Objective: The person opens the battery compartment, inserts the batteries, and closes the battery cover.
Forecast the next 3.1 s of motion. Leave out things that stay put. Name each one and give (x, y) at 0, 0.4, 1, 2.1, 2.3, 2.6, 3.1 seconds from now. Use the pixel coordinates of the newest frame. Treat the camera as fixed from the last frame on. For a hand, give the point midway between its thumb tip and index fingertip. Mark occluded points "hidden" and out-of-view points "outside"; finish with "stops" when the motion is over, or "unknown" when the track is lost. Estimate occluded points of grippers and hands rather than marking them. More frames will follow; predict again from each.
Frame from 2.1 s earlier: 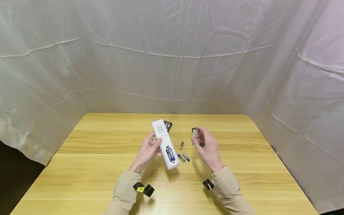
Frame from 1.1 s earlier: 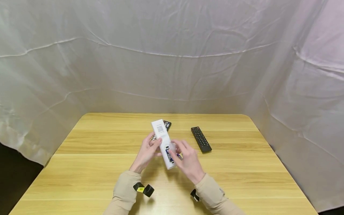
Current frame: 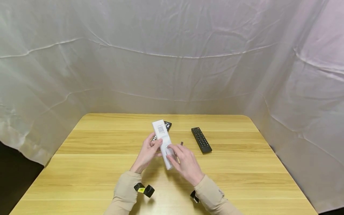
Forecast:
right hand: (168, 152) (171, 153) (171, 153) (169, 154) (170, 154) (171, 152) (179, 144)

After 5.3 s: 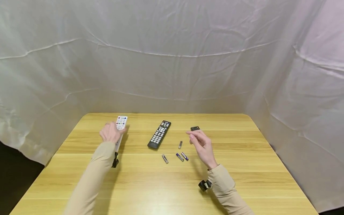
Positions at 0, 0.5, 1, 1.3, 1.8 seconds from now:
left hand: (123, 129) (123, 133) (124, 134) (126, 130) (150, 124)

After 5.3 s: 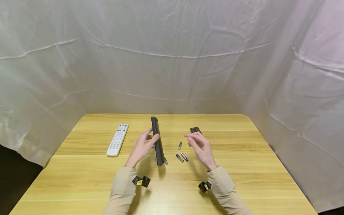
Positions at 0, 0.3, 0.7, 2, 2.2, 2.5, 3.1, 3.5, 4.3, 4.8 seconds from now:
long black remote with white buttons: (158, 141) (159, 141) (159, 141) (166, 142) (167, 142) (167, 142) (169, 143) (170, 143) (169, 144) (167, 143)
black battery cover: (161, 153) (163, 152) (163, 152) (169, 151) (170, 151) (171, 151) (173, 152) stops
left hand: (157, 131) (157, 131) (158, 132) (165, 134) stops
right hand: (188, 138) (187, 138) (187, 138) (171, 149) stops

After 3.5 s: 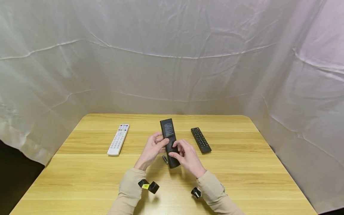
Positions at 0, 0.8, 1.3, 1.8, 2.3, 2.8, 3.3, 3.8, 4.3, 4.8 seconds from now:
long black remote with white buttons: (170, 143) (170, 143) (168, 143) (165, 141) (161, 138) (159, 137) (156, 135) (155, 135) stops
black battery cover: (173, 151) (174, 151) (174, 151) (177, 148) (187, 149) (194, 153) (198, 158) (199, 162) stops
left hand: (169, 136) (168, 136) (167, 135) (163, 134) (158, 132) (156, 131) (153, 129) (152, 129) stops
right hand: (173, 150) (173, 151) (173, 150) (177, 147) (186, 145) (192, 148) (196, 154) (198, 158) stops

